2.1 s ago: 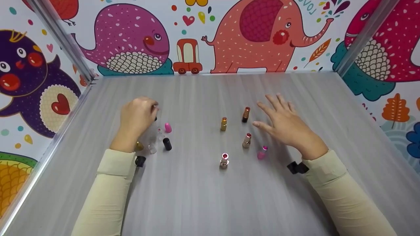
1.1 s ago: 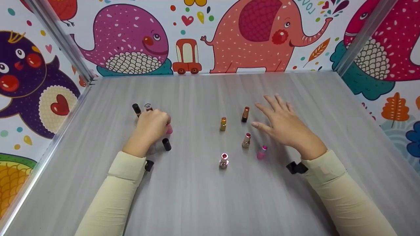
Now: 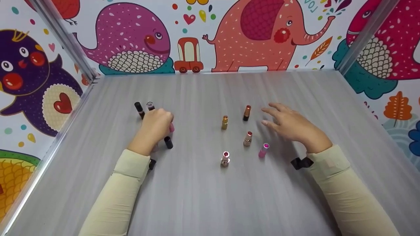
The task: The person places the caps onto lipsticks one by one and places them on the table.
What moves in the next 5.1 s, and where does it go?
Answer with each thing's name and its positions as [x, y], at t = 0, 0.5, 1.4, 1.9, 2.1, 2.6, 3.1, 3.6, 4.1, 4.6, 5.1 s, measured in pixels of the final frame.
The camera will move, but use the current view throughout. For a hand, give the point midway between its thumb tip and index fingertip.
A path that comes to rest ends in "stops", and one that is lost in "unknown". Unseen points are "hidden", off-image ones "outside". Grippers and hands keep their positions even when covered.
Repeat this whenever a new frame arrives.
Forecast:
pink lipstick: [264, 150] [264, 150] [264, 150] [265, 150] [265, 150] [265, 150] [265, 150] [266, 142] [266, 128] [262, 128] [259, 125]
right hand: [262, 120] [268, 137] [259, 162] [260, 162] [260, 161] [261, 160] [261, 159] [263, 153] [262, 137] [259, 139] [257, 134]

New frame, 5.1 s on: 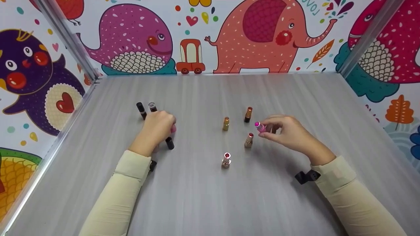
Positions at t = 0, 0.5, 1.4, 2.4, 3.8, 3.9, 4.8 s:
pink lipstick cap: [174, 128] [178, 119] [208, 118] [228, 133] [234, 140] stops
pink lipstick: [261, 127] [258, 126] [253, 130] [245, 136] stops
left hand: [170, 131] [178, 122] [204, 120] [225, 135] [231, 143] stops
right hand: [259, 136] [255, 134] [253, 137] [247, 143] stops

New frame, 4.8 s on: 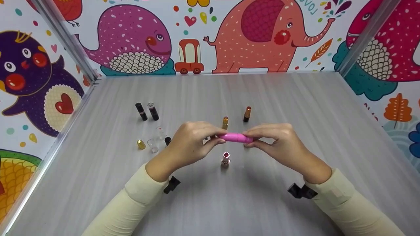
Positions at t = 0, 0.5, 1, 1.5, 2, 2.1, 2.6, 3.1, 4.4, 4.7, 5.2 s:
pink lipstick cap: [231, 137] [230, 138] [231, 139] [231, 139] [230, 139] [230, 139] [231, 135] [220, 122] [176, 106] [164, 108] [161, 112]
pink lipstick: [244, 138] [244, 140] [244, 140] [244, 141] [244, 141] [244, 141] [244, 136] [231, 124] [185, 109] [169, 111] [165, 116]
left hand: [227, 140] [227, 141] [227, 141] [228, 142] [227, 141] [227, 141] [226, 138] [215, 125] [174, 108] [162, 109] [159, 111]
right hand: [244, 144] [245, 146] [244, 145] [244, 146] [244, 145] [244, 145] [245, 142] [246, 131] [254, 122] [253, 124] [257, 121]

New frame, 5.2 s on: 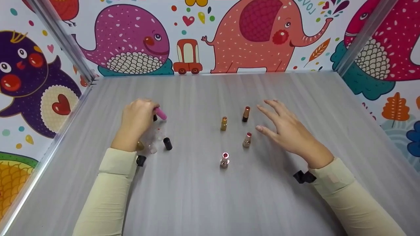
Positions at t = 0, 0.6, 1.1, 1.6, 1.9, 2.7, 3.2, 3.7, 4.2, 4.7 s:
left hand: [157, 111] [160, 115] [161, 114] [159, 109] [158, 108] [160, 129] [159, 130] stops
right hand: [256, 120] [254, 123] [254, 125] [256, 122] [257, 122] [256, 124] [255, 124] [255, 125] [252, 131] [245, 142]

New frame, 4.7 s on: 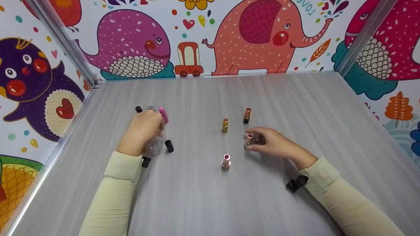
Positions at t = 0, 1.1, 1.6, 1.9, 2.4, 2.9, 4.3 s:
clear lipstick cap: [161, 136] [162, 137] [161, 137] [161, 136] [162, 136] [162, 136] [215, 132]
rose-gold lipstick: [249, 141] [249, 141] [249, 140] [251, 137] [254, 131] [253, 130] [243, 138]
left hand: [162, 135] [162, 134] [161, 135] [161, 136] [161, 136] [161, 134] [209, 133]
right hand: [246, 143] [248, 150] [248, 149] [250, 148] [254, 142] [250, 141] [243, 148]

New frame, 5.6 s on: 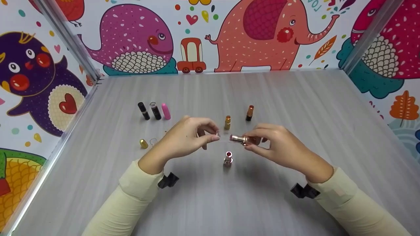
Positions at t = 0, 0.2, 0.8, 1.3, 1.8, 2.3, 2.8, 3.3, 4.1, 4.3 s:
clear lipstick cap: [214, 134] [221, 139] [228, 141] [228, 142] [229, 145] [229, 144] [230, 144] [232, 139] [210, 121] [193, 112]
rose-gold lipstick: [242, 140] [240, 142] [240, 143] [239, 144] [240, 146] [240, 145] [240, 145] [241, 141] [219, 122] [200, 113]
left hand: [220, 141] [222, 144] [224, 146] [224, 147] [224, 148] [224, 147] [224, 148] [227, 143] [205, 123] [192, 115]
right hand: [243, 148] [242, 151] [241, 152] [240, 153] [240, 155] [239, 153] [239, 153] [241, 149] [248, 130] [251, 126]

